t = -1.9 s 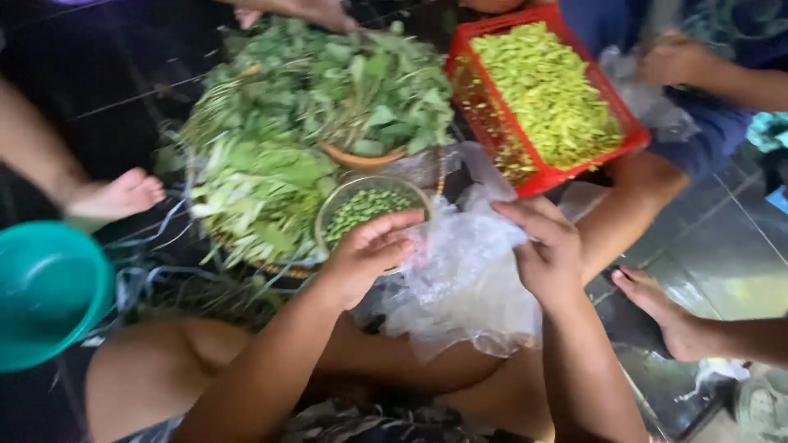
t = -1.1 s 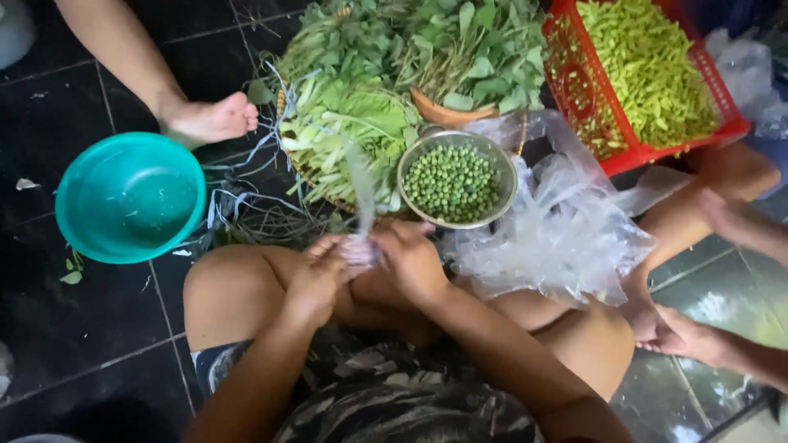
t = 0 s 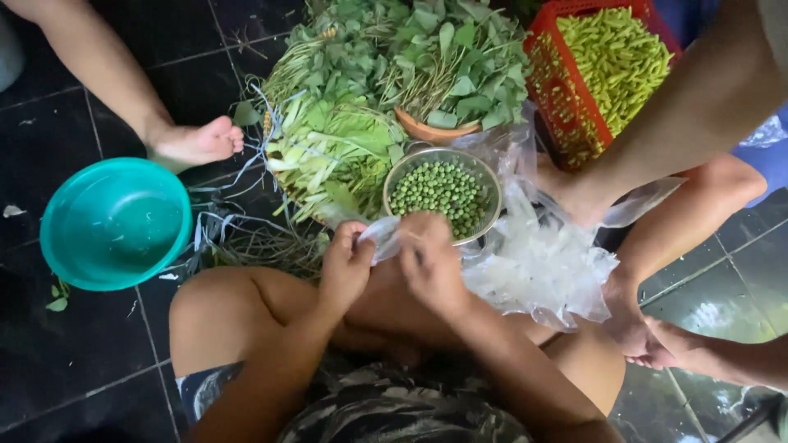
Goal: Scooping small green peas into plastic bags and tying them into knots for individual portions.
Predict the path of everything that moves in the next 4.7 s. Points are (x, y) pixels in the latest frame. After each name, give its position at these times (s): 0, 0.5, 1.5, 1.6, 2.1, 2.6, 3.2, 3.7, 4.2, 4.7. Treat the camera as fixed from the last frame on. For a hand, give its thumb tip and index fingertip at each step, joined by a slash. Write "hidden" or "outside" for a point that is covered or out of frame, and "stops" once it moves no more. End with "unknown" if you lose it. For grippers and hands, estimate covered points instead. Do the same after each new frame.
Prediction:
clear plastic bag for peas: (382, 236) (372, 253) (423, 186) (436, 186) (449, 179) (443, 177) (435, 177) (444, 181) (439, 173) (455, 168)
left hand: (373, 240)/(368, 232) (377, 283)/(375, 204) (438, 209)/(426, 176) (455, 210)/(445, 179) (461, 204)/(455, 163) (454, 201)/(446, 161) (453, 198)/(438, 159) (456, 201)/(447, 162) (454, 200)/(440, 153) (439, 187)/(450, 187)
right hand: (400, 241)/(394, 235) (374, 277)/(391, 264) (482, 142)/(484, 132) (486, 126)/(488, 113) (470, 149)/(477, 135) (507, 131)/(473, 149) (460, 194)/(453, 188) (449, 163)/(455, 147) (469, 183)/(464, 147) (568, 86)/(565, 71)

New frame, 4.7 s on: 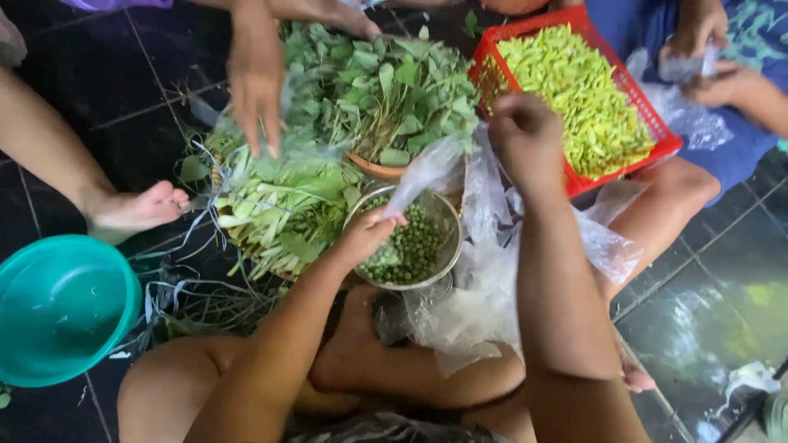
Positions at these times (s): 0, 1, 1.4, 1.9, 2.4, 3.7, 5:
clear plastic bag for peas: (406, 203) (400, 230) (375, 204) (363, 230) (365, 260) (84, 290) (161, 252)
left hand: (393, 224)/(404, 222) (386, 212)/(389, 204) (371, 211)/(380, 209) (364, 236)/(368, 227) (364, 251)/(363, 242) (110, 297)/(73, 273) (374, 217)/(367, 191)
right hand: (495, 121)/(490, 106) (437, 196)/(428, 194) (377, 230)/(380, 219) (374, 242)/(373, 232) (378, 243)/(369, 242) (404, 209)/(397, 203) (406, 244)/(396, 229)

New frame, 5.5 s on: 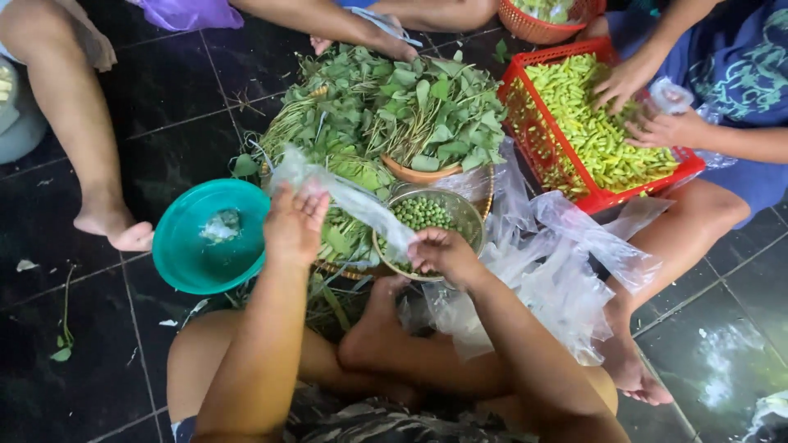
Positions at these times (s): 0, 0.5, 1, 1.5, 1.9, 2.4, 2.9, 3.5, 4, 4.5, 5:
clear plastic bag for peas: (345, 199) (372, 215) (377, 252) (389, 258) (375, 260) (372, 245) (363, 257) (365, 248) (410, 223) (415, 227) (399, 229)
left hand: (285, 181)/(289, 182) (375, 254)/(376, 250) (397, 272)/(385, 260) (390, 273)/(386, 264) (381, 271)/(375, 266) (372, 264)/(363, 265) (372, 295)/(347, 226) (374, 262)/(366, 217) (428, 241)/(420, 201) (430, 244)/(418, 201) (417, 245)/(401, 200)
right hand: (415, 248)/(411, 242) (376, 269)/(378, 254) (406, 252)/(394, 240) (399, 254)/(391, 246) (398, 256)/(393, 254) (393, 259)/(388, 256) (379, 276)/(377, 268) (395, 258)/(403, 244) (430, 186)/(436, 166) (421, 218)/(420, 203) (402, 265)/(416, 231)

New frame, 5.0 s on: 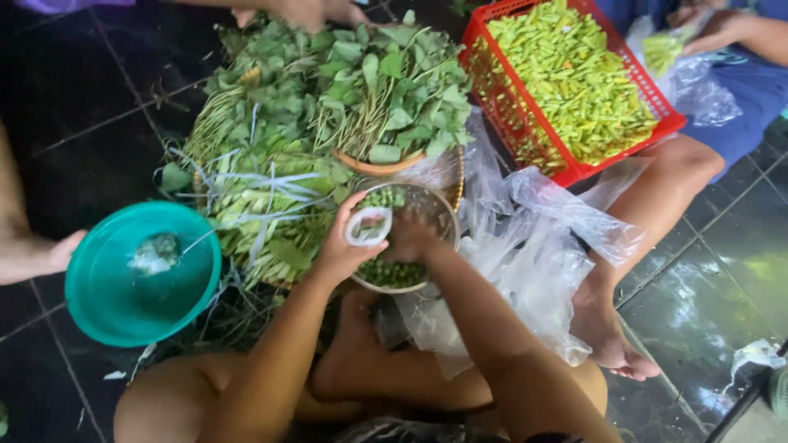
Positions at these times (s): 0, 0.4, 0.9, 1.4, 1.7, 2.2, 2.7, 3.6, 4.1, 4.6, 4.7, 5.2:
clear plastic bag for peas: (368, 228) (371, 226) (386, 228) (389, 227) (406, 201) (405, 229) (369, 264) (361, 227) (365, 236) (349, 262) (348, 262) (323, 301)
left hand: (389, 244)/(366, 194) (390, 242)/(370, 193) (406, 239)/(381, 184) (404, 245)/(366, 180) (395, 229)/(388, 228) (377, 254)/(375, 245) (353, 266)/(348, 269) (351, 225)/(356, 219) (367, 254)/(370, 247) (355, 257)/(360, 256) (356, 258)/(352, 252) (329, 298)/(329, 287)
right hand: (378, 257)/(390, 217) (401, 231)/(394, 218) (388, 229)/(378, 214) (399, 221)/(390, 199) (428, 178)/(427, 164) (453, 198)/(433, 187) (426, 252)/(418, 247) (365, 247)/(372, 228) (376, 248)/(380, 244) (369, 265)/(368, 258) (360, 271)/(357, 269) (316, 296)/(316, 296)

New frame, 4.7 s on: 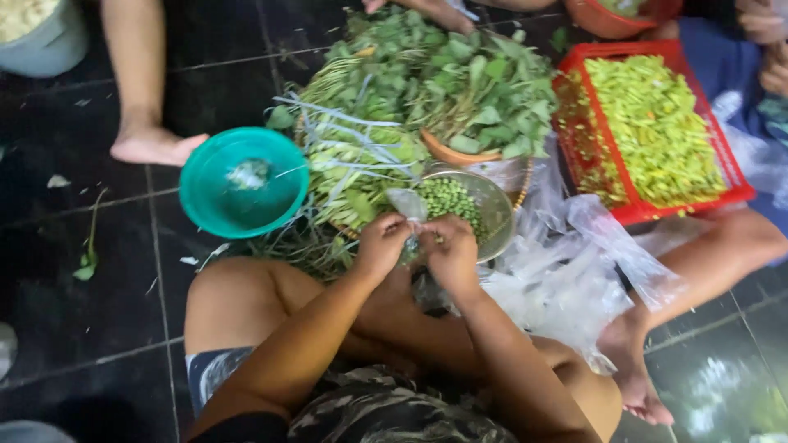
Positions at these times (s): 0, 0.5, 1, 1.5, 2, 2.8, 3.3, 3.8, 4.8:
clear plastic bag for peas: (410, 224) (388, 243) (260, 178) (232, 184) stops
clear plastic bag for peas: hidden hidden hidden (521, 174) (436, 182) (425, 232) (411, 217) (394, 241) (440, 185)
left hand: (414, 226)/(411, 221) (388, 249)/(391, 239) (261, 174)/(253, 164) (394, 208)/(393, 180) (434, 246)/(436, 242) (414, 228)/(413, 230) (398, 223)/(397, 221) (394, 255)/(401, 201) (452, 200)/(444, 153)
right hand: (420, 234)/(418, 231) (386, 236)/(386, 236) (504, 205)/(494, 184) (528, 198)/(523, 187) (462, 230)/(458, 217) (434, 243)/(433, 240) (415, 242)/(404, 229) (408, 244)/(400, 238) (467, 194)/(476, 176)

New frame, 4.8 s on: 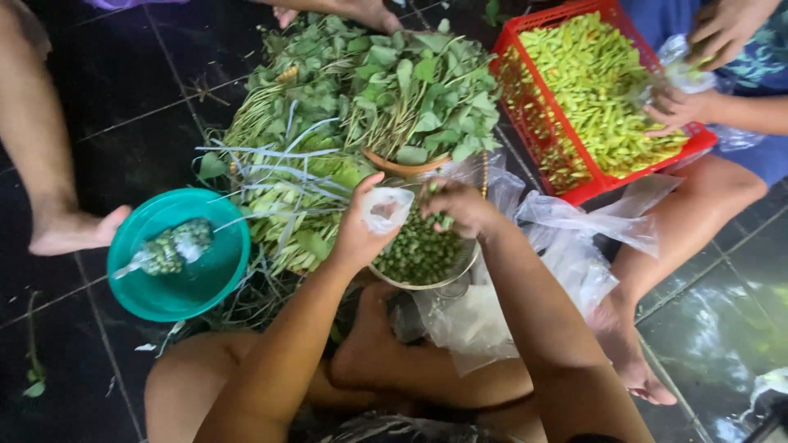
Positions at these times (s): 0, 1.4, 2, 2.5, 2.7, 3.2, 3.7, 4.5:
clear plastic bag for peas: (385, 210) (413, 237) (405, 231) (405, 228) (407, 227) (411, 198) (403, 241) (369, 232)
left hand: (401, 223)/(382, 175) (421, 260)/(403, 197) (418, 243)/(391, 185) (418, 238)/(383, 174) (416, 240)/(382, 173) (412, 225)/(403, 213) (397, 238)/(393, 246) (351, 213)/(361, 210)
right hand: (417, 211)/(424, 188) (411, 267)/(425, 228) (412, 212)/(408, 196) (413, 219)/(395, 214) (425, 213)/(413, 205) (437, 175)/(437, 160) (464, 213)/(449, 202) (408, 271)/(398, 283)

